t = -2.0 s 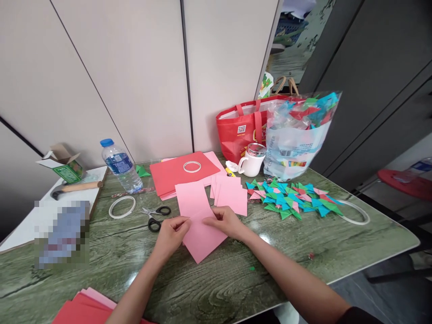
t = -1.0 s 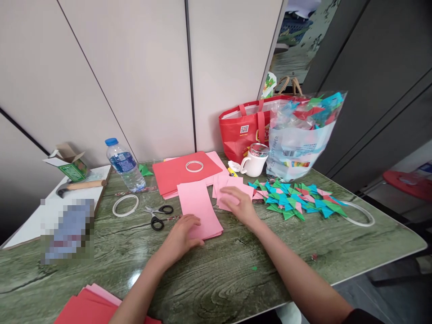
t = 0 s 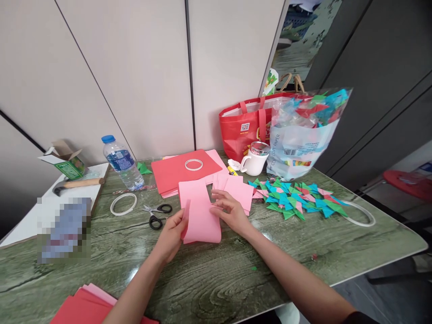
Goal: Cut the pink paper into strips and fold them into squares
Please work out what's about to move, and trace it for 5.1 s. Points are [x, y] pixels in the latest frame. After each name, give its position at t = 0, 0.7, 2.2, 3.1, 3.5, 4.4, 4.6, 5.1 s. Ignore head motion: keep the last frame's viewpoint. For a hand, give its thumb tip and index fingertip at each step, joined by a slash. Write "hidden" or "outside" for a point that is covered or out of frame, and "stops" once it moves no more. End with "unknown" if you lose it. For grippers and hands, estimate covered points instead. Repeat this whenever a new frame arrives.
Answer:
pink paper sheet: [202, 221] [201, 228] [204, 228] [205, 229] [205, 229] [204, 231] [204, 233] [208, 222]
left hand: [193, 213]/[198, 207] [191, 215]/[191, 207] [190, 214]/[192, 209] [190, 214]/[192, 208] [190, 214]/[192, 209] [191, 218]/[196, 212] [194, 220]/[200, 215] [199, 220]/[194, 205]

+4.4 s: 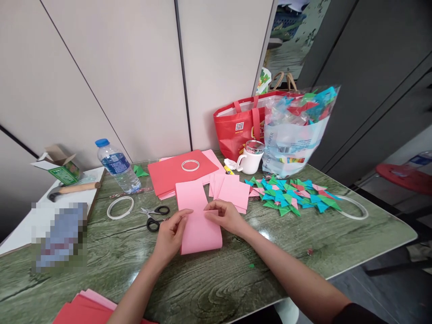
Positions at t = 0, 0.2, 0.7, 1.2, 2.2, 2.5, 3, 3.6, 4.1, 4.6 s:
pink paper sheet: [201, 231] [202, 233] [205, 222] [204, 219] [204, 216] stops
left hand: [188, 219]/[193, 213] [191, 221]/[197, 216] [196, 221]/[191, 206] [203, 228]/[199, 219] [203, 226]/[201, 224] [201, 224]/[199, 217] [200, 225]/[198, 223] [198, 223]/[195, 226] [196, 220]/[197, 223] [195, 220]/[200, 215]
right hand: [206, 215]/[204, 213] [205, 215]/[205, 218] [211, 205]/[212, 209] [213, 202]/[213, 206] [215, 199]/[214, 202] stops

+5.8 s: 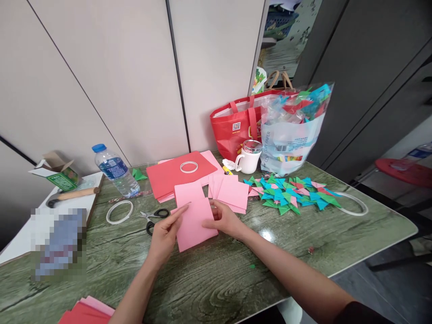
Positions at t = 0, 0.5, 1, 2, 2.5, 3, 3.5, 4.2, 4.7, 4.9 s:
pink paper sheet: [196, 224] [193, 221] [193, 221] [191, 219] [192, 221] [193, 221] [195, 210] stops
right hand: [203, 227]/[201, 208] [202, 229]/[200, 224] [202, 233]/[201, 226] [203, 234]/[200, 217] [200, 243]/[199, 233] [201, 242]/[198, 229] [201, 228]/[201, 222] [206, 223]/[211, 217] [204, 220]/[205, 214] [207, 217]/[204, 210]

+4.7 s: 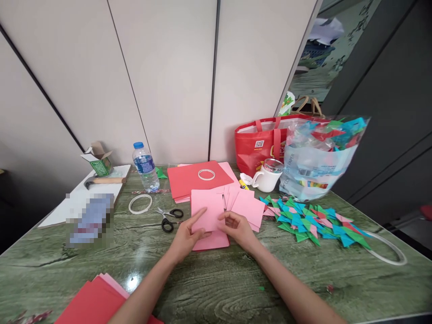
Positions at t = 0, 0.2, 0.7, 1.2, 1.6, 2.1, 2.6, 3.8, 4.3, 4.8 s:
pink paper sheet: [208, 212] [210, 212] [244, 203] [249, 204] stops
pink paper sheet: [211, 240] [211, 240] [211, 240] [209, 214] [222, 197] [208, 222] [210, 226] [210, 230] stops
left hand: [208, 230]/[207, 209] [207, 228]/[206, 208] [213, 262]/[215, 227] [202, 222]/[201, 218] [189, 207]/[206, 211] [204, 224]/[204, 206] [205, 225]/[203, 206] [201, 219]/[199, 212] [201, 219]/[199, 212] [203, 220]/[202, 215]
right hand: [219, 226]/[220, 220] [222, 224]/[220, 216] [248, 207]/[246, 195] [219, 227]/[217, 231] [237, 191]/[232, 192] [216, 219]/[216, 220] [219, 218]/[216, 212] stops

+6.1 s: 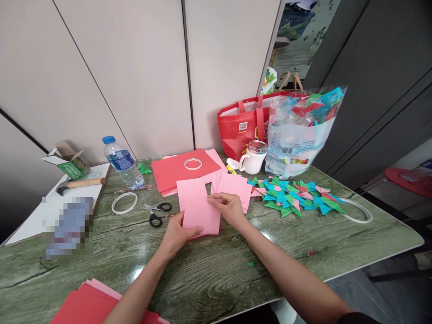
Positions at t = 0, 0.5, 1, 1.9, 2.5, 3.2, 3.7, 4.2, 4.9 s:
pink paper sheet: [201, 214] [203, 213] [204, 211] [205, 213] [202, 225] [192, 211] [190, 210] [187, 208] [193, 211]
left hand: [203, 228]/[199, 216] [204, 231]/[200, 225] [200, 222]/[199, 221] [195, 222]/[186, 194] [195, 223]/[200, 208] [184, 212]/[182, 197] [182, 211]/[179, 196] [180, 210]/[175, 195] [184, 212]/[181, 197]
right hand: [209, 201]/[207, 198] [212, 197]/[210, 195] [214, 195]/[212, 193] [213, 197]/[212, 194] [207, 205]/[206, 203] [198, 225]/[197, 211] [201, 221]/[202, 213] [203, 215]/[204, 212] [199, 225]/[198, 210]

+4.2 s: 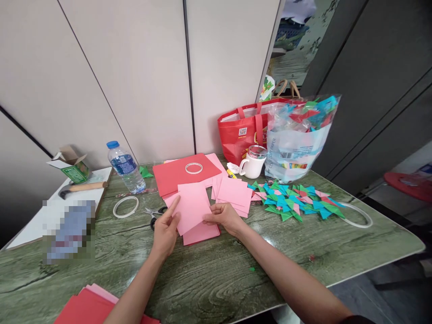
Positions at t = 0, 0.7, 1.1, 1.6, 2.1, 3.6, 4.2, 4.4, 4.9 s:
pink paper sheet: [189, 212] [195, 214] [191, 212] [192, 212] [225, 194] [234, 194] stops
pink paper sheet: [201, 233] [201, 233] [201, 233] [201, 233] [201, 233] [192, 214] [196, 222] stops
left hand: [182, 213]/[177, 198] [186, 216]/[183, 201] [184, 214]/[180, 200] [186, 215]/[184, 200] [203, 246]/[195, 203] [183, 212]/[174, 198] [188, 215]/[185, 201] [187, 215]/[186, 207] [187, 214]/[185, 206]
right hand: [204, 219]/[205, 215] [201, 228]/[199, 213] [204, 222]/[203, 211] [206, 213]/[209, 203] [232, 195]/[235, 182] [205, 212]/[208, 213] [207, 212]/[206, 204] stops

